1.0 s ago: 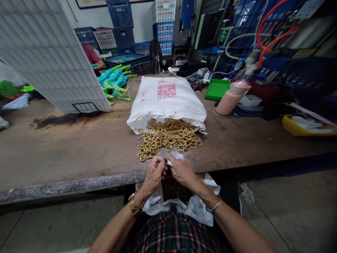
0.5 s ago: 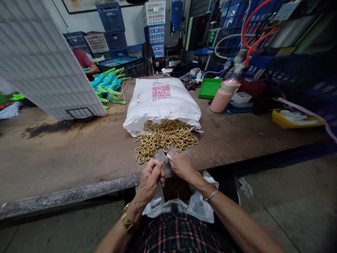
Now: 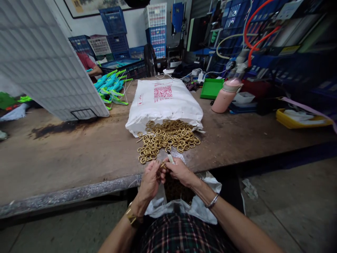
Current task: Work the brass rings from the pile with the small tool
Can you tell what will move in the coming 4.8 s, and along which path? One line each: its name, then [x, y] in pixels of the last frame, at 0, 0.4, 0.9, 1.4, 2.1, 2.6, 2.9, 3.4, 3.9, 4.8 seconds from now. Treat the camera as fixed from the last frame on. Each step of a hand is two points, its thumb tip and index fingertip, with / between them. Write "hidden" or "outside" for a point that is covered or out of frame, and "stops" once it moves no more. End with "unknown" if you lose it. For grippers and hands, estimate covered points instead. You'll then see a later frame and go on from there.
small white-handled cutting tool: [171, 159] [170, 160] [169, 162] [170, 160] [171, 162] [166, 167] [166, 169] [171, 151] [171, 149] [167, 162]
handful of brass rings: [162, 167] [162, 167] [158, 175] hidden hidden hidden hidden [156, 179] [153, 180] hidden
brass ring: hidden hidden hidden hidden hidden hidden hidden hidden [168, 151] [160, 166]
left hand: [160, 161]/[161, 166] [161, 164]/[160, 166] [161, 163]/[161, 167] [161, 163]/[162, 168] [162, 166]/[162, 171] [160, 165]/[161, 171] [160, 167]/[160, 172] [157, 167]/[159, 170] [153, 166]/[155, 172] [160, 166]/[161, 170]
right hand: [164, 162]/[164, 165] [166, 161]/[165, 163] [164, 162]/[166, 167] [162, 160]/[165, 167] [163, 161]/[166, 167] [169, 171]/[166, 171] [169, 172]/[165, 172] [171, 152]/[171, 149] [171, 150]/[170, 148] [160, 161]/[165, 167]

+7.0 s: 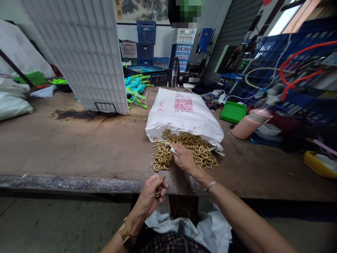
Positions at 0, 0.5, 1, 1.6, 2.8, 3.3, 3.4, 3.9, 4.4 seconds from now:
small white-handled cutting tool: [173, 150] [154, 139] [162, 143] [180, 153] [189, 177] [183, 185] [183, 185] [185, 175] [178, 168]
handful of brass rings: [158, 191] [150, 186] [152, 184] [161, 186] hidden hidden hidden hidden [178, 217]
brass ring: hidden hidden hidden [173, 151] [182, 183] [182, 183] [182, 183] [194, 199] hidden
left hand: [163, 176]/[163, 183] [155, 173]/[156, 176] [156, 170]/[157, 176] [164, 169]/[162, 172] [184, 183]/[182, 189] [183, 182]/[178, 187] [183, 182]/[178, 187] [192, 197]/[188, 204] [188, 207]/[187, 206]
right hand: [175, 153]/[170, 149] [155, 142]/[154, 138] [165, 146]/[162, 144] [175, 153]/[172, 153] [182, 178]/[182, 185] [185, 190]/[180, 189] [185, 190]/[180, 189] [187, 179]/[183, 177] [183, 170]/[179, 168]

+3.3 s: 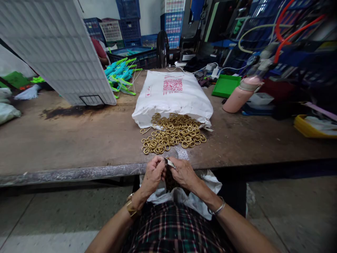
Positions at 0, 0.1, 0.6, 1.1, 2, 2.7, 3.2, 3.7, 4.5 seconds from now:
small white-handled cutting tool: [171, 163] [171, 163] [173, 154] [167, 149] [174, 147] [173, 155] [172, 155] [173, 155] [168, 162]
handful of brass rings: hidden hidden hidden [166, 190] [158, 173] hidden hidden hidden hidden
brass ring: [166, 161] [166, 161] [175, 173] hidden hidden hidden hidden hidden hidden
left hand: [166, 159]/[164, 165] [166, 160]/[164, 165] [173, 171]/[171, 177] [174, 180]/[174, 180] [165, 164]/[164, 163] [164, 157]/[163, 163] [163, 159]/[165, 163] [164, 161]/[163, 165] [162, 161]/[161, 167]
right hand: [172, 167]/[168, 167] [172, 167]/[168, 167] [175, 157]/[172, 156] [171, 150]/[169, 149] [173, 151]/[174, 147] [166, 154]/[166, 158] [165, 155]/[166, 161] [166, 156]/[166, 160] [170, 166]/[166, 164]

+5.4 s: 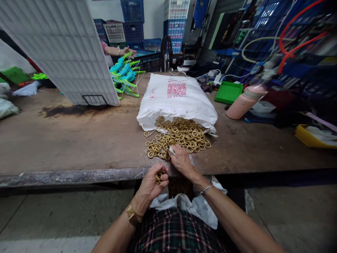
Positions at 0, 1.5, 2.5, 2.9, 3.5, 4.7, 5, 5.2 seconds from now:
small white-handled cutting tool: [172, 151] [178, 160] [174, 170] [175, 154] [170, 155] [175, 160] [177, 162] [171, 167]
handful of brass rings: [158, 178] hidden hidden [164, 184] [158, 176] hidden hidden hidden
left hand: [162, 163]/[162, 169] [170, 164]/[170, 170] [168, 166]/[166, 171] [169, 169]/[169, 176] [162, 164]/[163, 167] [168, 164]/[168, 168] stops
right hand: [170, 151]/[169, 154] [171, 160]/[172, 166] [173, 171]/[170, 175] [175, 156]/[173, 155] [170, 157]/[169, 156] [169, 160]/[170, 165] [172, 162]/[172, 167] [174, 170]/[170, 170]

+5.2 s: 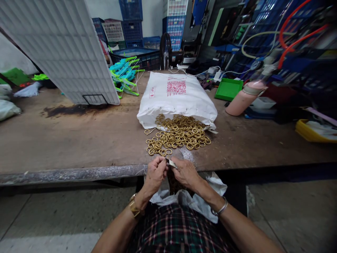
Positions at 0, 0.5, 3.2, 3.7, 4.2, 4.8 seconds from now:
small white-handled cutting tool: [172, 164] [177, 153] hidden hidden [179, 151] [177, 160]
right hand: [174, 167]/[171, 167] [177, 154]/[176, 153] unknown

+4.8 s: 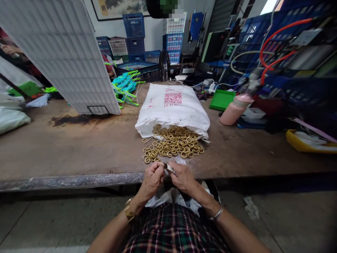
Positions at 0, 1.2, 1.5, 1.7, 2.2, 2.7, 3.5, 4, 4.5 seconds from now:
small white-handled cutting tool: [170, 169] [172, 157] [169, 156] [169, 156] [177, 156] [182, 165] [178, 171] [179, 174] [171, 179]
brass ring: hidden hidden hidden hidden hidden [173, 167] [171, 179] [169, 176] [167, 178]
left hand: [165, 165]/[165, 171] [173, 186]/[173, 189] [168, 186]/[169, 187] [169, 184]/[168, 184] [168, 186]/[165, 186] [169, 169]/[167, 163] [171, 177]/[171, 183] [168, 178]/[167, 182] [167, 177]/[166, 182]
right hand: [172, 170]/[169, 173] [173, 158]/[171, 155] [169, 157]/[171, 156] [171, 158]/[171, 156] [175, 156]/[174, 156] [174, 166]/[176, 170] [172, 173]/[175, 179] [173, 173]/[173, 180] [172, 182]/[168, 183]

